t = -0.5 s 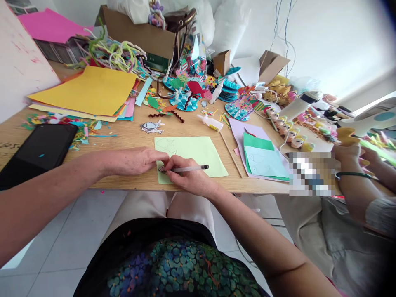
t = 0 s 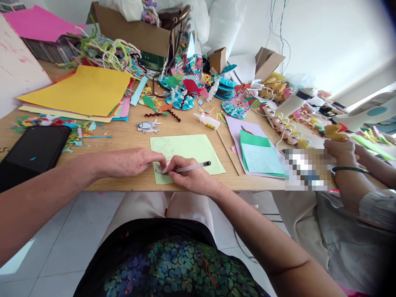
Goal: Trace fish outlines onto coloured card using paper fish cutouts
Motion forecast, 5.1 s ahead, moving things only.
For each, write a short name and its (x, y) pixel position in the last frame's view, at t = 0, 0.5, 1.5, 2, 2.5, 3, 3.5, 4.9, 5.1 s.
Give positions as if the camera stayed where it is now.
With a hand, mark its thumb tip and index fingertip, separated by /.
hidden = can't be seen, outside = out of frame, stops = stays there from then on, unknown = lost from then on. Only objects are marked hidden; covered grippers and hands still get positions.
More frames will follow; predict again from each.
grey pen with black tip: (187, 168) (192, 167) (187, 170) (188, 171) (201, 160) (203, 167) (206, 165) (189, 164) (189, 165)
white paper fish cutout: (162, 167) (165, 168) (167, 168) (169, 168) (158, 122) (150, 125) stops
left hand: (151, 164)/(164, 171) (151, 163)/(163, 169) (164, 175)/(168, 167) (165, 172)/(170, 165) (158, 124)/(155, 122) (144, 127)/(144, 124) (163, 175)/(166, 173) (166, 183)/(174, 175) (166, 183)/(174, 174)
right hand: (172, 174)/(169, 175) (178, 175)/(175, 176) (179, 169)/(173, 160) (180, 170)/(175, 159) (189, 155)/(190, 145) (197, 162)/(194, 154) (201, 160)/(198, 151) (177, 162)/(175, 161) (177, 162)/(175, 162)

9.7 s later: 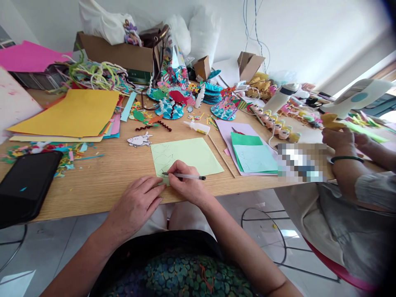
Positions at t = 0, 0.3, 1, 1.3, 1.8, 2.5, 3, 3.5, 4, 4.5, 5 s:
grey pen with black tip: (184, 176) (184, 176) (183, 175) (183, 176) (183, 176) (184, 175) (184, 175) (181, 176) (181, 177) (181, 177) (193, 161)
right hand: (171, 176)/(169, 177) (170, 176)/(169, 177) (171, 176)/(170, 177) (170, 176)/(169, 177) (170, 176)/(170, 178) (170, 176)/(170, 178) (169, 175)/(169, 176) (167, 177)/(165, 178) (168, 177)/(166, 178) (168, 177)/(167, 178) (177, 162)/(176, 162)

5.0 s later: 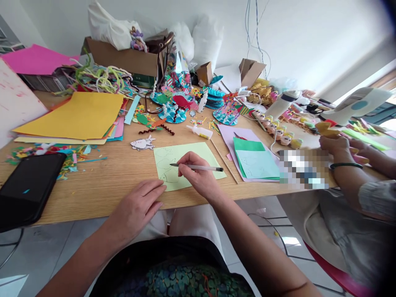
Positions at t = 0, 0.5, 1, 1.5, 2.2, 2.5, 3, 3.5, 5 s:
grey pen with black tip: (197, 167) (182, 159) (186, 162) (183, 166) (184, 165) stops
left hand: (161, 199)/(167, 188) (149, 181)/(160, 176) (153, 184)/(164, 178) stops
right hand: (181, 167)/(180, 167) (170, 161)/(169, 162) (174, 162)/(173, 162) (171, 165)/(169, 165) (172, 164)/(170, 164) (172, 164)/(170, 164) (175, 167)/(175, 167) (171, 164)/(170, 164) (174, 165)/(173, 165)

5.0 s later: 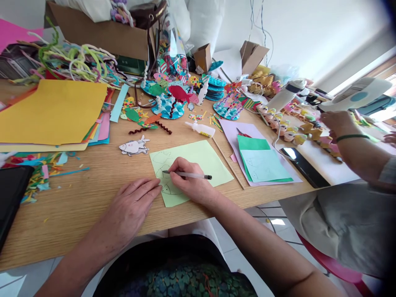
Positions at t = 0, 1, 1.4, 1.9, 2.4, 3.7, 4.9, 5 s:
grey pen with black tip: (187, 174) (191, 174) (184, 176) (185, 176) (192, 157) (178, 158) stops
left hand: (148, 199)/(162, 187) (149, 200)/(162, 188) (149, 199)/(162, 187) (149, 196)/(162, 186) (139, 185)/(155, 173) (144, 175)/(158, 169) stops
right hand: (173, 174)/(172, 176) (177, 177)/(176, 178) (169, 178)/(168, 179) (169, 177)/(168, 178) (176, 158)/(174, 157) (165, 159)/(164, 158) stops

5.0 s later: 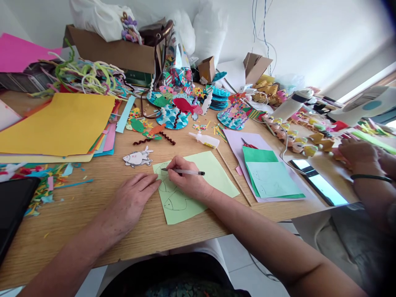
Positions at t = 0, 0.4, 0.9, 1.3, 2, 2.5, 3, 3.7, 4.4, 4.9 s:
grey pen with black tip: (183, 171) (185, 172) (182, 170) (185, 172) (183, 171) (185, 171) (183, 170) (185, 171) (212, 223) (230, 292)
left hand: (146, 191)/(161, 182) (146, 191)/(161, 183) (145, 191)/(162, 183) (145, 191)/(161, 182) (145, 191)/(161, 182) (146, 191)/(161, 182) (145, 191)/(162, 183) (145, 191)/(161, 182) (152, 237)/(154, 237) (174, 280)/(184, 280)
right hand: (170, 171)/(170, 172) (172, 174)/(172, 175) (168, 170)/(167, 170) (172, 174)/(172, 175) (170, 172)/(170, 172) (172, 174)/(172, 174) (169, 171)/(169, 170) (172, 174)/(172, 175) (186, 205)/(180, 209) (207, 268)/(195, 266)

